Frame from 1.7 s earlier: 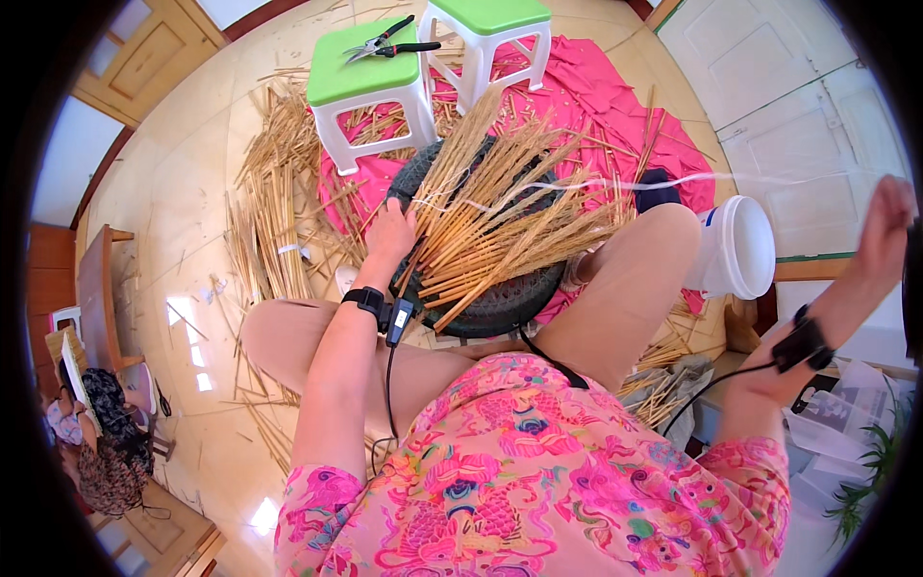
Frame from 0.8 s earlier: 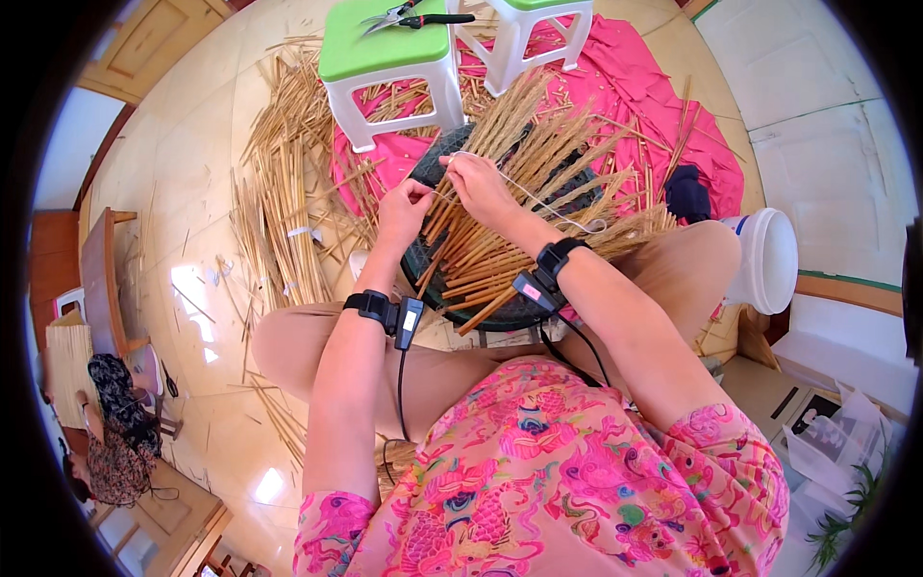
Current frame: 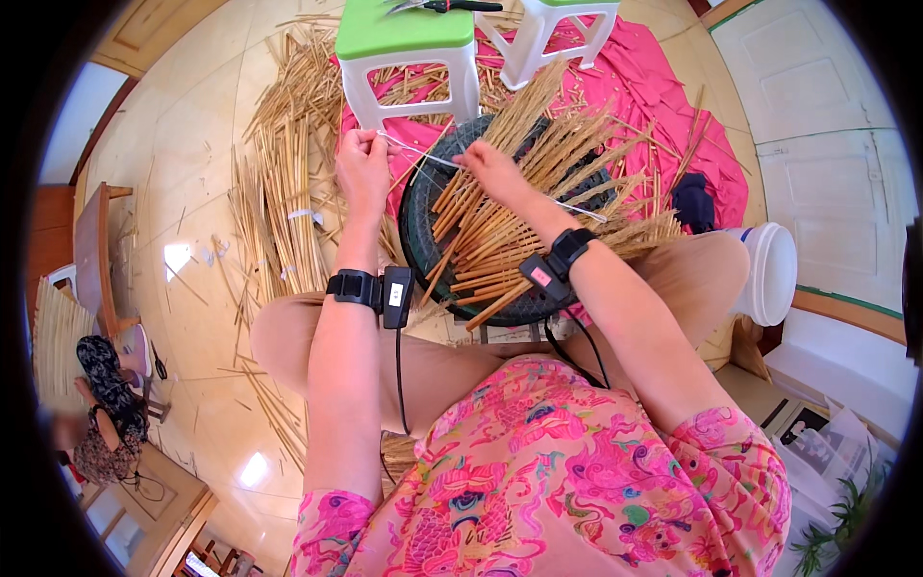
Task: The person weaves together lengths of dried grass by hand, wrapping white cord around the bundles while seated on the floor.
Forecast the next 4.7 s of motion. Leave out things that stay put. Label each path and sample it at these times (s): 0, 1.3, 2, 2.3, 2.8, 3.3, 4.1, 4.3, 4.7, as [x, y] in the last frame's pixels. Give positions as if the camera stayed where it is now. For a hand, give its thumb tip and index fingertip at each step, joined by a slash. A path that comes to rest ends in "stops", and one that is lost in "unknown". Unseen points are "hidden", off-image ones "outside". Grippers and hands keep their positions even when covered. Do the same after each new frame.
length of white cord: [444, 162] [480, 174] [463, 169] [470, 165] [474, 160] [469, 198] [427, 178] [430, 193] [448, 198]
left hand: [375, 134]/[375, 134] [444, 184]/[432, 180] [445, 180]/[439, 179] [453, 178]/[443, 174] [456, 179]/[445, 174] [436, 176]/[438, 168] [360, 142]/[375, 148] [397, 157]/[399, 161] [425, 191]/[415, 193]
right hand: [461, 157]/[466, 161] [507, 161]/[514, 160] [488, 175]/[492, 170] [501, 168]/[507, 165] [497, 167]/[504, 160] [448, 156]/[439, 166] [454, 165]/[453, 168] [452, 166]/[452, 169] [455, 178]/[456, 179]

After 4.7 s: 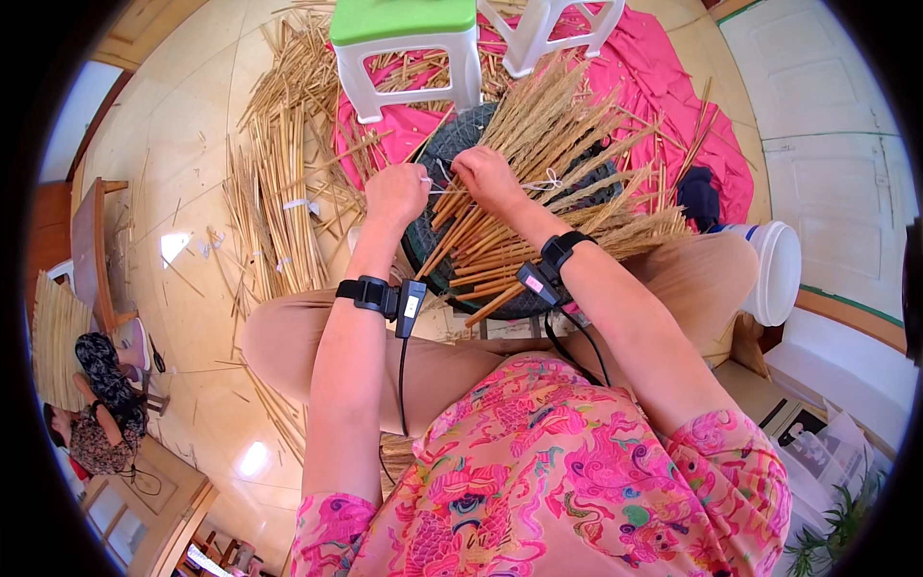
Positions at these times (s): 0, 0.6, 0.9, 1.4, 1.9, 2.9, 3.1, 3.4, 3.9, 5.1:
length of white cord: [450, 188] [440, 177] [502, 158] [623, 166] outside [411, 3] [401, 9] stops
left hand: [426, 180]/[416, 182] [345, 135]/[343, 130] [337, 148]/[347, 138] [368, 89]/[367, 72] [291, 97]/[291, 90] [320, 70]/[306, 69] [380, 75]/[365, 70] [459, 170]/[432, 153] [469, 191]/[458, 171] [481, 252]/[477, 235]
right hand: [457, 167]/[459, 169] [462, 168]/[464, 170] [517, 83]/[499, 94] unknown

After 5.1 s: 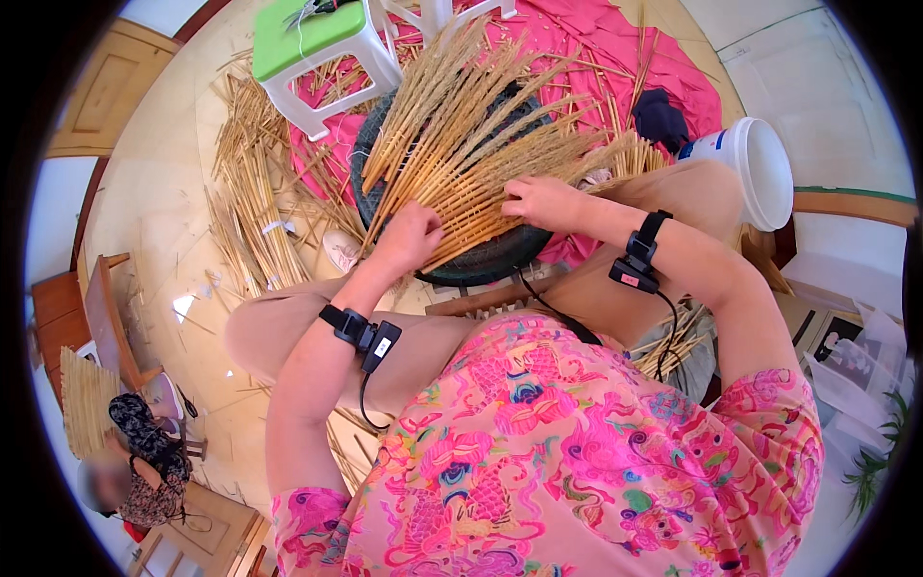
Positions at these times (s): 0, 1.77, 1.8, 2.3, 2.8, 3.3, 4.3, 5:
left hand: [436, 232]/[429, 217] [373, 135]/[373, 138] [371, 136]/[372, 138] [357, 144]/[352, 150] [393, 160]/[386, 145] [382, 152]/[373, 136] [410, 164]/[405, 147] [388, 134]/[371, 106]
right hand: [524, 220]/[512, 215] [520, 246]/[510, 239] [519, 245]/[510, 239] [516, 231]/[513, 228] [524, 240]/[513, 230] [524, 237]/[514, 226] [524, 160]/[513, 155] [544, 181]/[511, 161]

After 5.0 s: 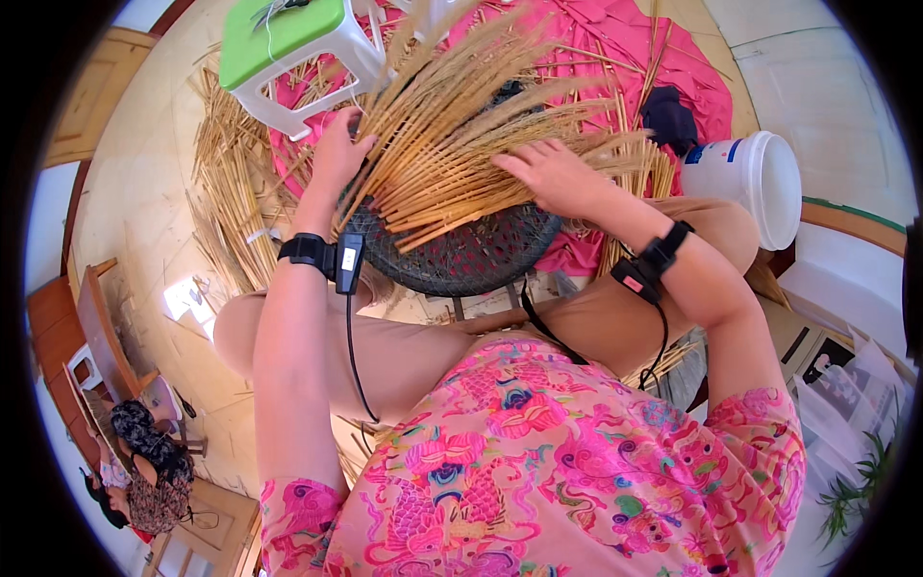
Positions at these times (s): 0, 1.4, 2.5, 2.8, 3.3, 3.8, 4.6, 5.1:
fan of woven dried grass stalks: [450, 144] [461, 165] [457, 149] stops
left hand: [374, 134]/[357, 105] [452, 265]/[450, 253] [461, 236]/[458, 225] [466, 242]/[465, 237] [463, 233]/[463, 231] [466, 240]/[466, 236] [464, 227]/[471, 223] [463, 230]/[473, 224]
right hand: [537, 182]/[503, 163] [516, 239]/[514, 230] [507, 224]/[505, 218] [513, 237]/[509, 229] [514, 239]/[509, 232] [516, 228]/[502, 218] [501, 237]/[496, 223] [508, 234]/[500, 216]

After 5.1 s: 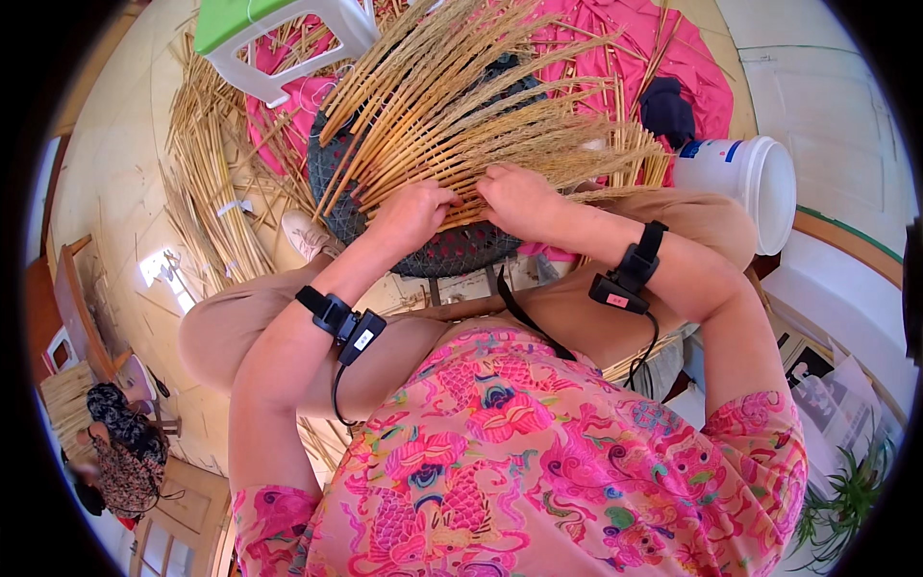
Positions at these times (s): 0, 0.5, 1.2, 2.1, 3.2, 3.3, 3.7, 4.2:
left hand: [445, 210]/[456, 203] [442, 213]/[453, 206] [451, 205]/[453, 195] [455, 228]/[449, 205] stops
right hand: [493, 217]/[486, 197] [488, 221]/[478, 202] [488, 225]/[480, 208] [487, 223]/[479, 198] [486, 203]/[476, 197] [485, 201]/[475, 195] [482, 197]/[470, 190] [482, 189]/[470, 183]

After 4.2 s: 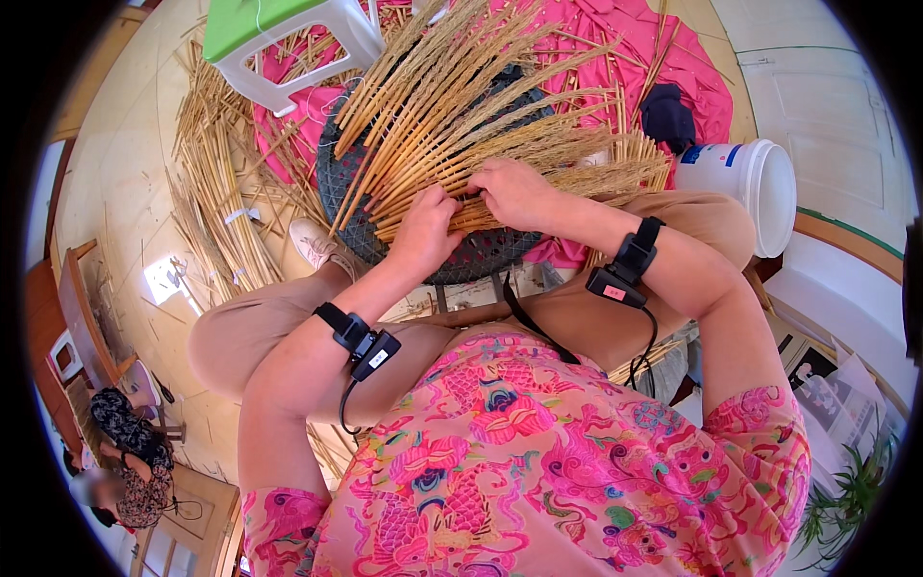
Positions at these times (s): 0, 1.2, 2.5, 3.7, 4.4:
left hand: [458, 236]/[458, 210] [443, 210]/[448, 203] [443, 210]/[446, 206] [441, 198]/[456, 187] [441, 200]/[455, 196]
right hand: [486, 197]/[475, 192] [485, 213]/[477, 199] [486, 234]/[475, 195] [488, 203]/[477, 193] [488, 216]/[476, 202]

